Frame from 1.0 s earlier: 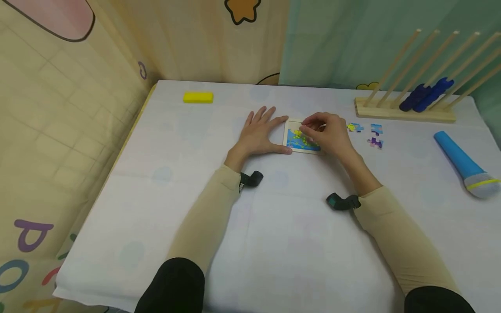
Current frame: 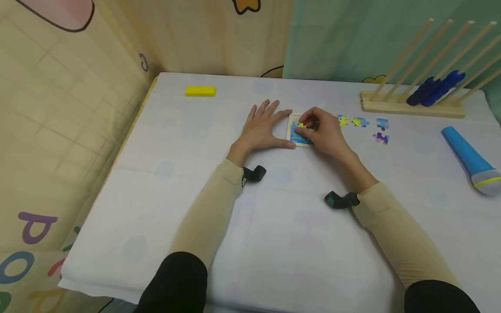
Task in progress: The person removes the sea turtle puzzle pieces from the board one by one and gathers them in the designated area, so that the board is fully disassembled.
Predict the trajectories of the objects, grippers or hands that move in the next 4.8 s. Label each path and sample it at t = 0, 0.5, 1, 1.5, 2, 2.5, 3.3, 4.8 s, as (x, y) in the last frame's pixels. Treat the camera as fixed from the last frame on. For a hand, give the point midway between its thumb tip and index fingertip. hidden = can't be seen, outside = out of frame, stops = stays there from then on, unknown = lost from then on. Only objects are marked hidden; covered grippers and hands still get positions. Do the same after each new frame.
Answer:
blue and yellow edge puzzle piece: (299, 126) (312, 125) (343, 133) stops
green, yellow and purple center puzzle piece: (306, 130) (306, 130) (306, 130) (306, 130) (308, 128) (307, 128) (309, 126) (360, 136)
right hand: (299, 124) (318, 118) (348, 124) (345, 118) (308, 123) (305, 126) (306, 121) (365, 124)

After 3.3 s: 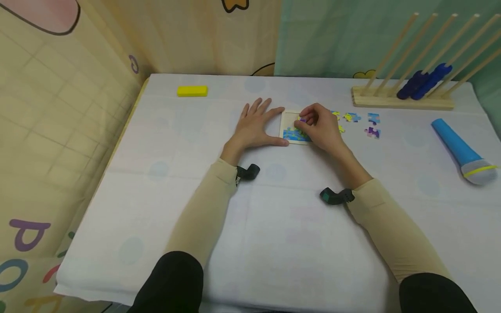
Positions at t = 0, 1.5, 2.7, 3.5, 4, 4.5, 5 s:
green, yellow and purple center puzzle piece: (301, 123) (352, 131) hidden (354, 131) stops
right hand: (299, 118) (357, 119) (345, 116) (297, 120) (294, 124) stops

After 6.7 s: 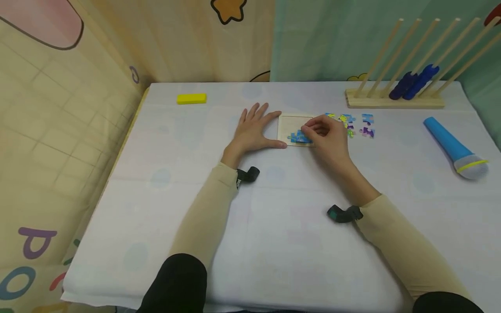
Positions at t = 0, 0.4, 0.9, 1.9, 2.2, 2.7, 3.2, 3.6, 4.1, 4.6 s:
blue water corner puzzle piece: (302, 136) (328, 148) (334, 146) stops
right hand: (304, 125) (330, 136) (337, 136) (322, 134) (305, 129) (296, 136) (297, 136) (297, 136) (298, 135) (301, 130)

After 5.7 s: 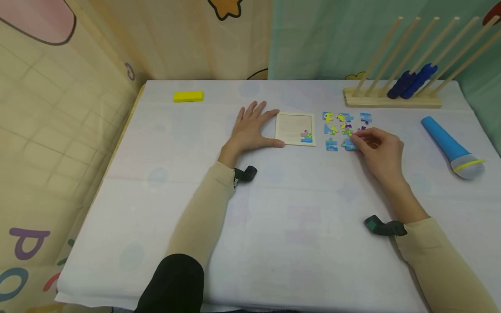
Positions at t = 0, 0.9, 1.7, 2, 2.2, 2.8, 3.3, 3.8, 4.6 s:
blue, green and pink corner puzzle piece: (307, 136) (307, 136) (309, 136) (310, 136) (310, 136) (310, 136) (313, 137) (360, 140) (371, 146)
right hand: (354, 135) (338, 131) (301, 135) (301, 135) (301, 135) (303, 133) (313, 126) (361, 126) (382, 129)

